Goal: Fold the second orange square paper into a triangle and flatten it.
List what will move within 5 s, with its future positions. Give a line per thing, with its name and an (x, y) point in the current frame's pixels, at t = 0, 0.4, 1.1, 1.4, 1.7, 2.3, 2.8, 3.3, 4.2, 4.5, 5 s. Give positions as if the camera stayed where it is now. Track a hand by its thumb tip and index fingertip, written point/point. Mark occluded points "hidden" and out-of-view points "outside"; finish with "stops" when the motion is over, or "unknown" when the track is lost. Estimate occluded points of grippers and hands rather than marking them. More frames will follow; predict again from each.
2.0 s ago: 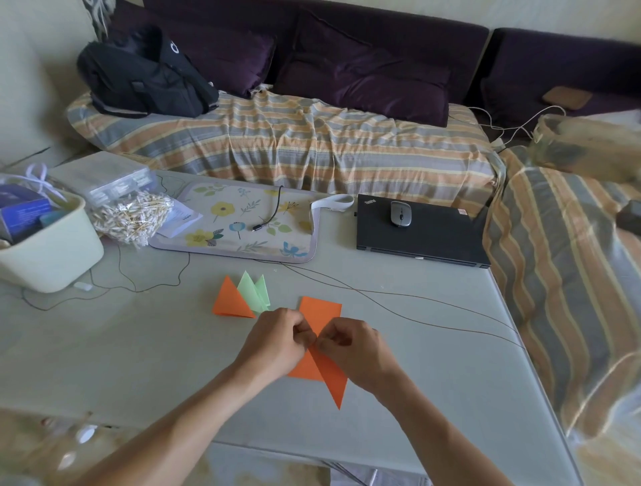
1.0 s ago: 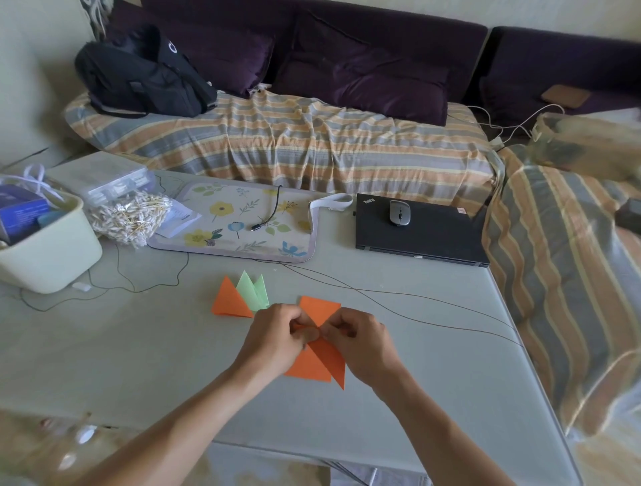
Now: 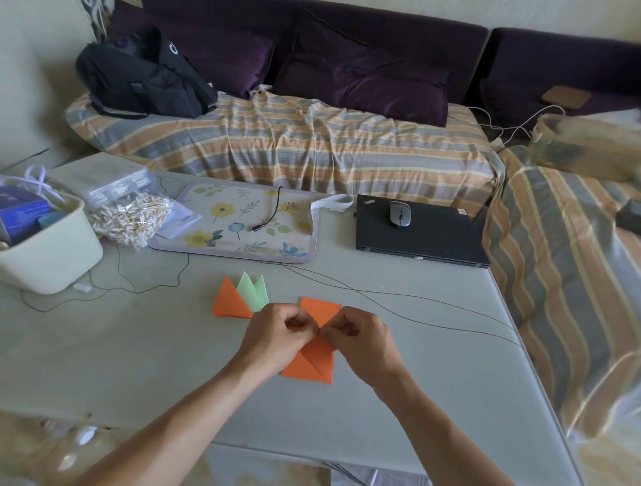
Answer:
orange paper folded into a triangle: (319, 355) (320, 350) (325, 334) (323, 335) (323, 335) (301, 304) (301, 320) (314, 323) (317, 328) (317, 329) (316, 334)
left hand: (314, 328)/(318, 334) (317, 323)/(318, 327) (305, 312)/(307, 313) (304, 310)/(307, 311) (303, 309)/(304, 313) (282, 308)/(287, 316) (280, 304)/(277, 312) (309, 307)/(309, 320) (310, 318)/(310, 326) (315, 319)/(312, 327) (307, 313)/(308, 325)
right hand: (326, 333)/(327, 336) (329, 329)/(333, 331) (331, 315)/(334, 320) (318, 311)/(322, 314) (319, 310)/(323, 316) (306, 329)/(321, 306) (319, 321)/(321, 324) (332, 322)/(325, 326) (326, 324)/(327, 326) (331, 323)/(326, 328) (342, 315)/(340, 323)

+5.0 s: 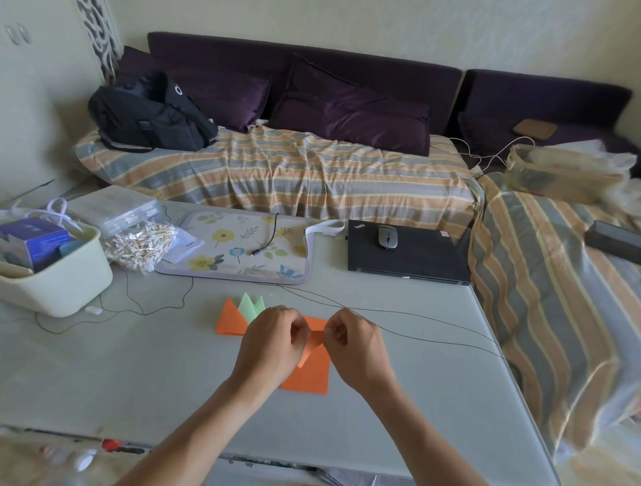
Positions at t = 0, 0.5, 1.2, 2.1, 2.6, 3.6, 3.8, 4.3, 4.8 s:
orange paper folded into a triangle: (311, 346) (312, 351) (309, 360) (311, 364) (314, 357) (308, 356) (307, 359) (305, 352) (297, 349)
left hand: (303, 327)/(304, 337) (308, 331)/(307, 338) (292, 346)/(300, 349) (296, 345)/(306, 349) (298, 339)/(304, 344) (300, 341)/(305, 343) (303, 344)/(307, 343) (293, 338)/(296, 341) (269, 343)/(277, 343)
right hand: (335, 329)/(333, 336) (327, 335)/(324, 340) (327, 343)/(324, 348) (320, 346)/(312, 349) (324, 340)/(319, 347) (326, 344)/(322, 348) (327, 346)/(321, 350) (334, 344)/(326, 348) (328, 347)/(322, 350)

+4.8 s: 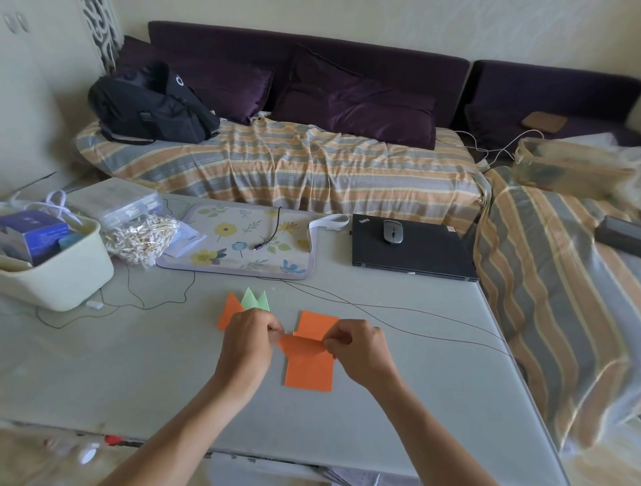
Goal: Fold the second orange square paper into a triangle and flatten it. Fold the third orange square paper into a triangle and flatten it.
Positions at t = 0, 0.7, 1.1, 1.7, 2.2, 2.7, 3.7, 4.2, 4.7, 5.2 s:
orange paper folded into a triangle: (301, 347) (260, 306) (242, 307) stops
orange square paper: (309, 374) (309, 374) (309, 374) (309, 374) (309, 374) (309, 377) (303, 373) (305, 361) (300, 363) (292, 372)
left hand: (273, 340)/(281, 340) (233, 340)/(233, 339) (231, 340)/(226, 339) (259, 349)/(258, 347) (274, 359)/(270, 355) (286, 369)/(280, 357) (288, 343)/(284, 350) (297, 334)/(312, 323) (298, 332)/(298, 331) (289, 338)/(306, 341)
right hand: (333, 344)/(326, 348) (285, 331)/(280, 330) (269, 327)/(260, 329) (294, 346)/(317, 326) (302, 350)/(320, 334) (301, 350)/(320, 329) (313, 349)/(313, 345) (317, 339)/(326, 340) (336, 341)/(309, 334) (311, 369)/(303, 358)

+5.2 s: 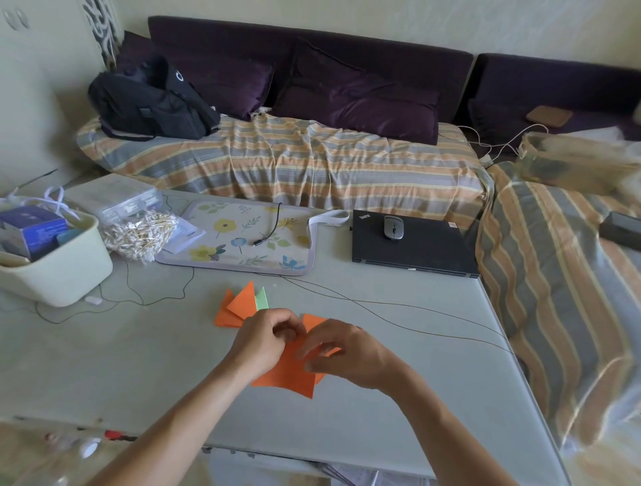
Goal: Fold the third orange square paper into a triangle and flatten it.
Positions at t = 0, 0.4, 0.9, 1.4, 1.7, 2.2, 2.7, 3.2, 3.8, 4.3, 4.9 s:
orange square paper: (290, 368) (290, 372) (285, 375) (288, 380) (292, 371) (300, 359) (303, 349) (306, 348) (313, 341) (315, 333) (316, 334)
left hand: (286, 334)/(303, 337) (289, 334)/(302, 337) (292, 337)/(304, 341) (292, 341)/(305, 346) (296, 338)/(309, 341) (304, 336)/(310, 334) (298, 330)/(310, 323) (300, 331)/(314, 321) (308, 320)/(316, 312) (314, 320)/(320, 307) (311, 318)/(320, 304)
right hand: (308, 364)/(300, 354) (335, 358)/(302, 361) (309, 376)/(302, 367) (314, 386)/(300, 375) (311, 353)/(313, 359) (319, 338)/(319, 342) (324, 323)/(322, 325) (325, 319)/(326, 327) (322, 317)/(317, 323) (322, 315)/(315, 319) (322, 310)/(315, 318)

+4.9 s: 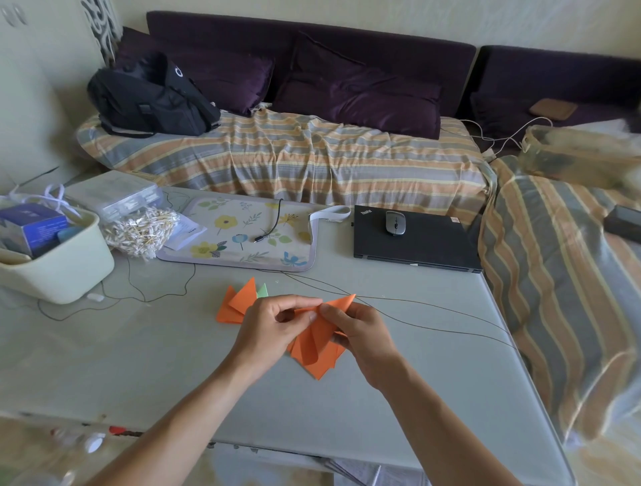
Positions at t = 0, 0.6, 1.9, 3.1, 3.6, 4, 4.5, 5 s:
orange square paper: (317, 330) (318, 326) (314, 329) (324, 332) (318, 327) (318, 329) (314, 326) (310, 319)
left hand: (313, 314)/(321, 300) (311, 311)/(315, 301) (307, 312)/(312, 305) (313, 321)/(314, 317) (307, 315)/(307, 310) (308, 315)/(307, 310) (303, 311)/(302, 306) (297, 307)/(296, 302)
right hand: (323, 306)/(317, 314) (333, 295)/(328, 304) (316, 312)/(311, 321) (341, 297)/(339, 305) (323, 304)/(319, 315) (320, 311)/(317, 319) (320, 309)/(317, 320) (315, 320)/(315, 331)

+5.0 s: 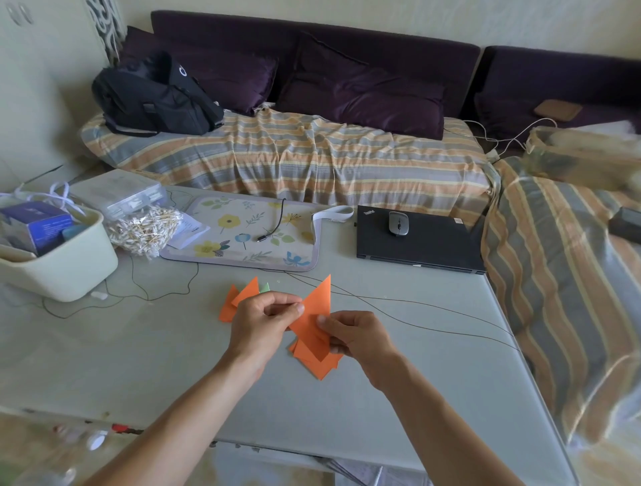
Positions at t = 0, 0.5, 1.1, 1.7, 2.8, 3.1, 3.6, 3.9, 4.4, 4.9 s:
orange square paper: (314, 319) (309, 312) (318, 355) (310, 331) (316, 320) (318, 323) (319, 322) (317, 317) (317, 315) (328, 335)
left hand: (301, 307)/(300, 302) (294, 310)/(287, 299) (311, 342)/(311, 342) (302, 321)/(305, 323) (294, 308)/(295, 301) (291, 308)/(298, 300) (304, 310)/(299, 303) (301, 310)/(298, 302) (301, 311)/(293, 304) (312, 319)/(303, 309)
right hand: (319, 320)/(318, 331) (326, 314)/(325, 324) (317, 321)/(327, 332) (315, 340)/(312, 343) (328, 314)/(317, 303) (331, 312)/(316, 306) (324, 312)/(325, 297) (322, 308)/(329, 299) (324, 314)/(332, 301) (319, 310)/(322, 309)

